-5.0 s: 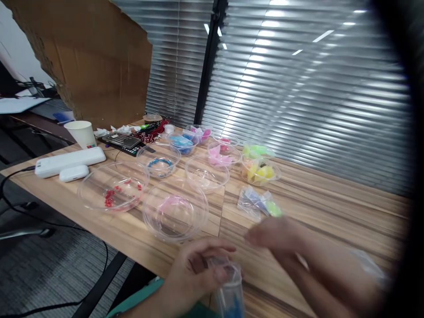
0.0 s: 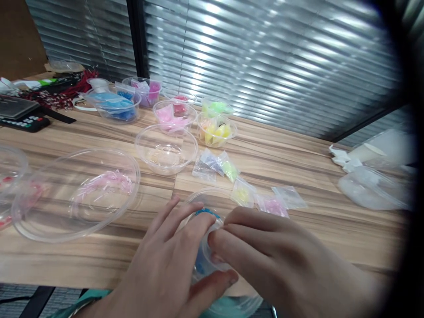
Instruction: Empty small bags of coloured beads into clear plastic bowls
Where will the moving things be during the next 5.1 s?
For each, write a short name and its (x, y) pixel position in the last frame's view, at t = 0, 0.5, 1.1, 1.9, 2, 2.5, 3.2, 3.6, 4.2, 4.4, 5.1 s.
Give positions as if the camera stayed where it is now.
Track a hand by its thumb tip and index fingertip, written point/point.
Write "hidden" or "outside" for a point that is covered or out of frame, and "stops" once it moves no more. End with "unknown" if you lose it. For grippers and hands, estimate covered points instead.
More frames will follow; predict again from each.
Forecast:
small clear zip bag of blue beads: (207, 253) (205, 253) (207, 245) (189, 224) (188, 224) (190, 224) (203, 242) (197, 239) (195, 242) (196, 242) (203, 241)
left hand: (225, 261)/(214, 225) (227, 257)/(218, 221) (219, 254)/(219, 218) (188, 232)/(193, 199) (188, 230)/(194, 198) (193, 232)/(194, 196) (203, 262)/(189, 202) (208, 255)/(196, 203) (211, 257)/(197, 202) (210, 257)/(197, 202) (206, 260)/(194, 201)
right hand: (215, 242)/(208, 257) (216, 241)/(217, 266) (240, 240)/(213, 250) (202, 250)/(190, 240) (201, 253)/(189, 247) unknown

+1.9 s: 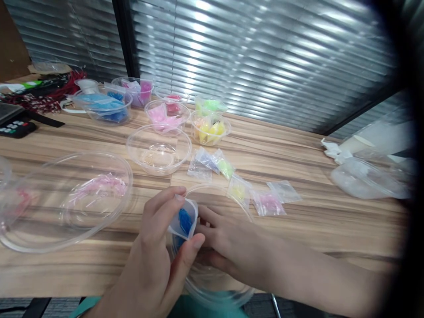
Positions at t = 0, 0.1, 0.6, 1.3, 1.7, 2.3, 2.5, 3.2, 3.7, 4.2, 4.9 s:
small clear zip bag of blue beads: (184, 224) (183, 225) (185, 224) (199, 241) (192, 239) (191, 242) (191, 242) (199, 241) (191, 225) (191, 223) (196, 232)
left hand: (184, 232)/(187, 199) (184, 230)/(187, 198) (189, 232)/(188, 196) (200, 262)/(183, 202) (205, 254)/(190, 202) (208, 256)/(191, 202) (206, 256)/(191, 202) (203, 259)/(188, 201) (194, 236)/(193, 201) (193, 237)/(186, 200) (196, 247)/(189, 201)

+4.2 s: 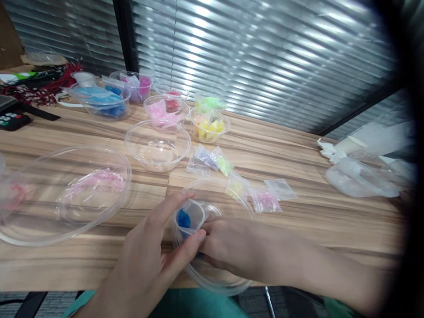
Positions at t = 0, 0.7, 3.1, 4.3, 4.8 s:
small clear zip bag of blue beads: (189, 219) (194, 227) (171, 231) hidden hidden
left hand: (191, 233)/(185, 196) (194, 242)/(188, 197) (172, 245)/(170, 205) unknown
right hand: (203, 248)/(215, 267) (223, 214)/(217, 217) (186, 287)/(189, 312) (215, 236)/(194, 250) (206, 222)/(191, 239)

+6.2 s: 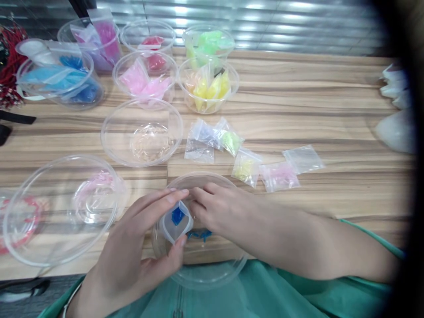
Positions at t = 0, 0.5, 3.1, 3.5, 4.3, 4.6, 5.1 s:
left hand: (176, 225)/(187, 192) (175, 229)/(191, 193) (187, 236)/(184, 194) (181, 225)/(186, 190) (175, 233)/(193, 194) (175, 231)/(194, 194) (177, 229)/(192, 194)
right hand: (212, 216)/(199, 216) (204, 232)/(206, 248) (178, 244)/(176, 245) (212, 214)/(207, 225) (206, 238)/(201, 251) (206, 244)/(202, 254) (213, 243)/(212, 261)

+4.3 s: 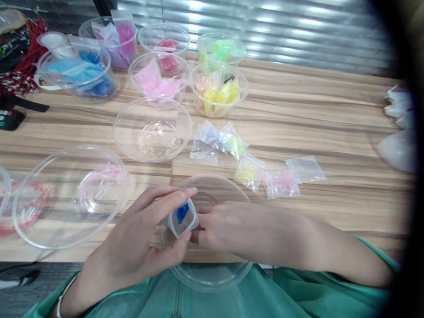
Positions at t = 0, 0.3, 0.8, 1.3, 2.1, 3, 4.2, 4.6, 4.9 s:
small clear zip bag of blue beads: (183, 217) (182, 218) (183, 218) (177, 212) (183, 217) (179, 215) (177, 208) stops
left hand: (176, 229)/(199, 192) (176, 227)/(199, 191) (178, 225)/(198, 192) (176, 221)/(192, 186) (193, 233)/(195, 189) (194, 235)/(191, 189) (184, 218)/(173, 181) (188, 223)/(180, 187) (187, 223)/(177, 189)
right hand: (206, 237)/(200, 250) (204, 244)/(199, 254) (211, 243)/(209, 261) unknown

